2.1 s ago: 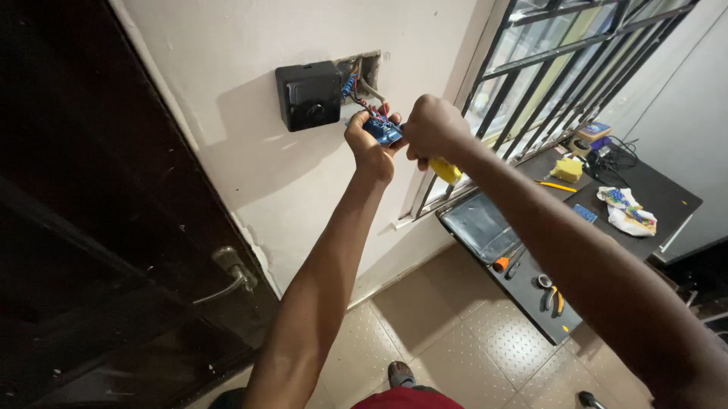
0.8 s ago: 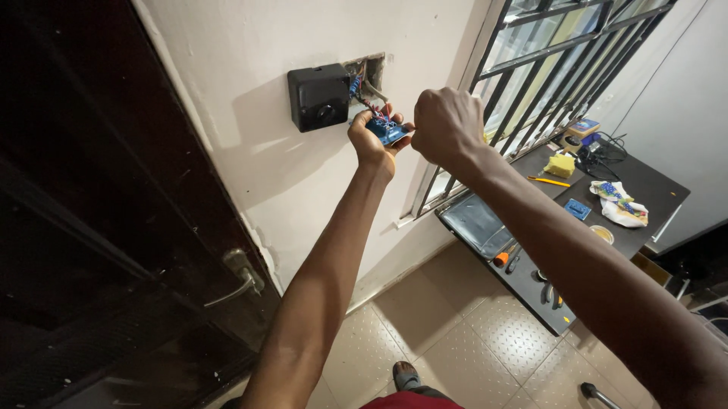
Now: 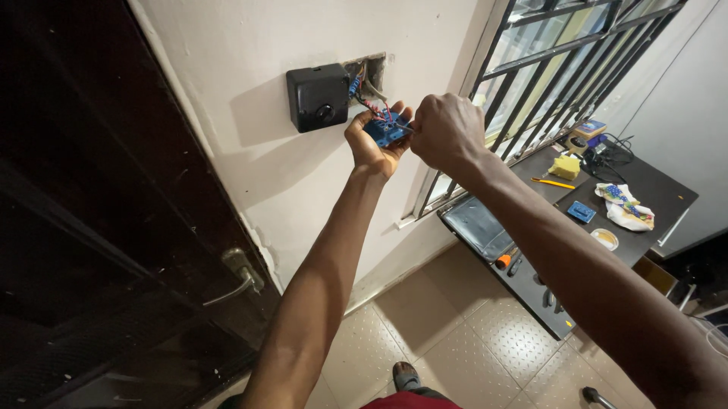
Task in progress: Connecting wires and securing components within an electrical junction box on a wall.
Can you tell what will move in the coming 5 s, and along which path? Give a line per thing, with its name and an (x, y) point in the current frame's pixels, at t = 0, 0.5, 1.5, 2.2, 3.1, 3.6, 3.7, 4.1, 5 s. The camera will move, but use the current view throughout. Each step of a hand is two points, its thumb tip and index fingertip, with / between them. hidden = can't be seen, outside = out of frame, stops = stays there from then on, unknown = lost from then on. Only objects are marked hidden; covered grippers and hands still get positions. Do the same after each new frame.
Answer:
yellow-handled screwdriver: (414, 132) (407, 126) hidden (445, 155) (496, 183) (509, 239) (509, 239) (494, 220) (498, 219)
left hand: (370, 113)/(392, 103) (369, 112)/(393, 99) (370, 116)/(378, 114) (371, 116)/(389, 111) (359, 104)/(398, 102) (439, 192)/(453, 194) (449, 202)/(460, 204) (447, 210)/(452, 213) (394, 187)/(395, 183)
right hand: (432, 127)/(427, 141) (418, 129)/(415, 133) (389, 121)/(400, 134) (407, 128)/(413, 143) (466, 158)/(461, 167) (502, 231)/(505, 226) (502, 232)/(505, 229) (496, 225)/(496, 217) (435, 190)/(434, 191)

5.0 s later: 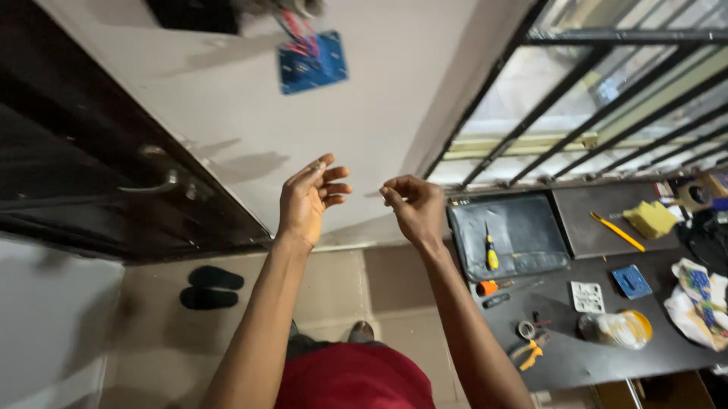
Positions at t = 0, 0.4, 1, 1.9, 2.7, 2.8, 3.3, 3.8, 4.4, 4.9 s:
blue wired switch plate: (312, 62) (312, 62) (296, 71) (302, 59) (283, 58) (283, 58) (308, 65) (311, 65) (308, 64) (307, 61)
coiled blue wire: outside outside outside outside outside outside outside (262, 4) (264, 7) (269, 15)
left hand: (320, 165)/(334, 160) (256, 85)/(277, 78) (268, 74)/(294, 70) (288, 73)/(294, 59) (261, 10)/(258, 13) (257, 2)/(254, 10) (261, 7)/(259, 20) (262, 20)/(265, 33) (264, 28)/(263, 37) (287, 45)/(284, 42)
right hand: (386, 190)/(388, 189) (276, 48)/(282, 58) outside/(253, 2) outside/(289, 22) outside/(276, 22) outside/(296, 15) (316, 76)/(305, 89) (313, 75)/(302, 79) (303, 62)/(298, 73) (302, 54)/(296, 64)

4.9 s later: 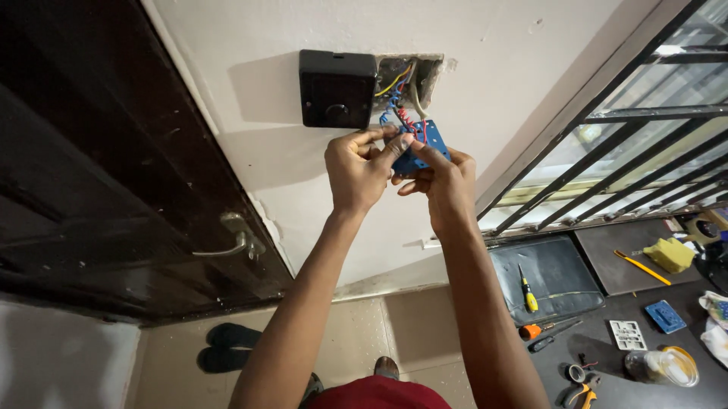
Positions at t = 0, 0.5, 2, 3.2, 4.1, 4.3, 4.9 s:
left hand: (407, 135)/(396, 131) (405, 134)/(407, 135) (404, 135)/(402, 137) (406, 140)/(406, 140) (404, 139)/(404, 134) (404, 136)/(404, 134) (405, 133)/(406, 142)

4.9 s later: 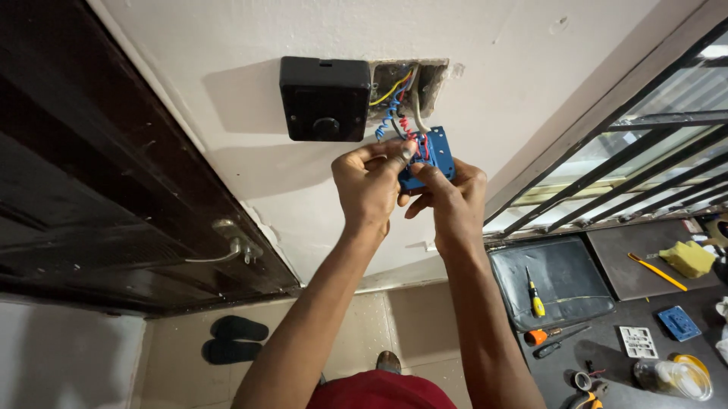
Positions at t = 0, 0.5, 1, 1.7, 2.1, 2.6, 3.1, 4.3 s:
left hand: (409, 143)/(410, 152) (409, 144)/(405, 152) (414, 140)/(413, 151) (412, 142)/(408, 139) (417, 144)/(415, 143) (415, 147)/(410, 149) (385, 137)/(389, 145) (400, 137)/(389, 144)

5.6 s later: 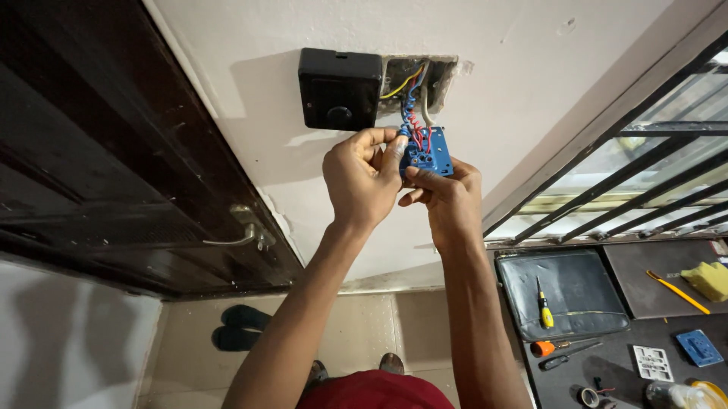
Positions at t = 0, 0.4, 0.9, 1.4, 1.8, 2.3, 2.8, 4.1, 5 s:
coiled blue wire: (406, 118) (407, 119) (412, 118) (413, 115) (412, 117) (416, 116) (416, 107) stops
left hand: (404, 141)/(397, 141) (402, 145)/(400, 148) (406, 147)/(405, 155) (407, 144)/(410, 142) (408, 145)/(408, 150) (410, 143)/(408, 143) (412, 129)/(411, 135) stops
right hand: (414, 168)/(409, 162) (411, 167)/(407, 162) (414, 168)/(408, 160) (415, 168)/(409, 160) (413, 166)/(408, 161) (413, 165)/(409, 157) (412, 164)/(408, 157) (413, 160)/(410, 151) (430, 145)/(411, 149)

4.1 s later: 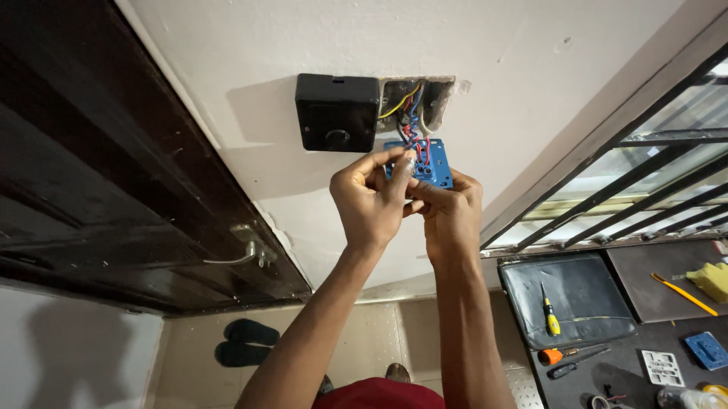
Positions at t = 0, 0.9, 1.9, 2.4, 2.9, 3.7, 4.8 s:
left hand: (411, 155)/(407, 152) (410, 151)/(411, 151) (411, 156)/(413, 156) (404, 154)/(408, 154) (409, 154)/(411, 161) (407, 156)/(395, 167) (401, 149)/(416, 153)
right hand: (414, 178)/(410, 169) (430, 163)/(411, 167) (428, 158)/(411, 165) (431, 160)/(415, 168) (442, 165)/(417, 167) (438, 164)/(414, 168) (425, 156)/(458, 175)

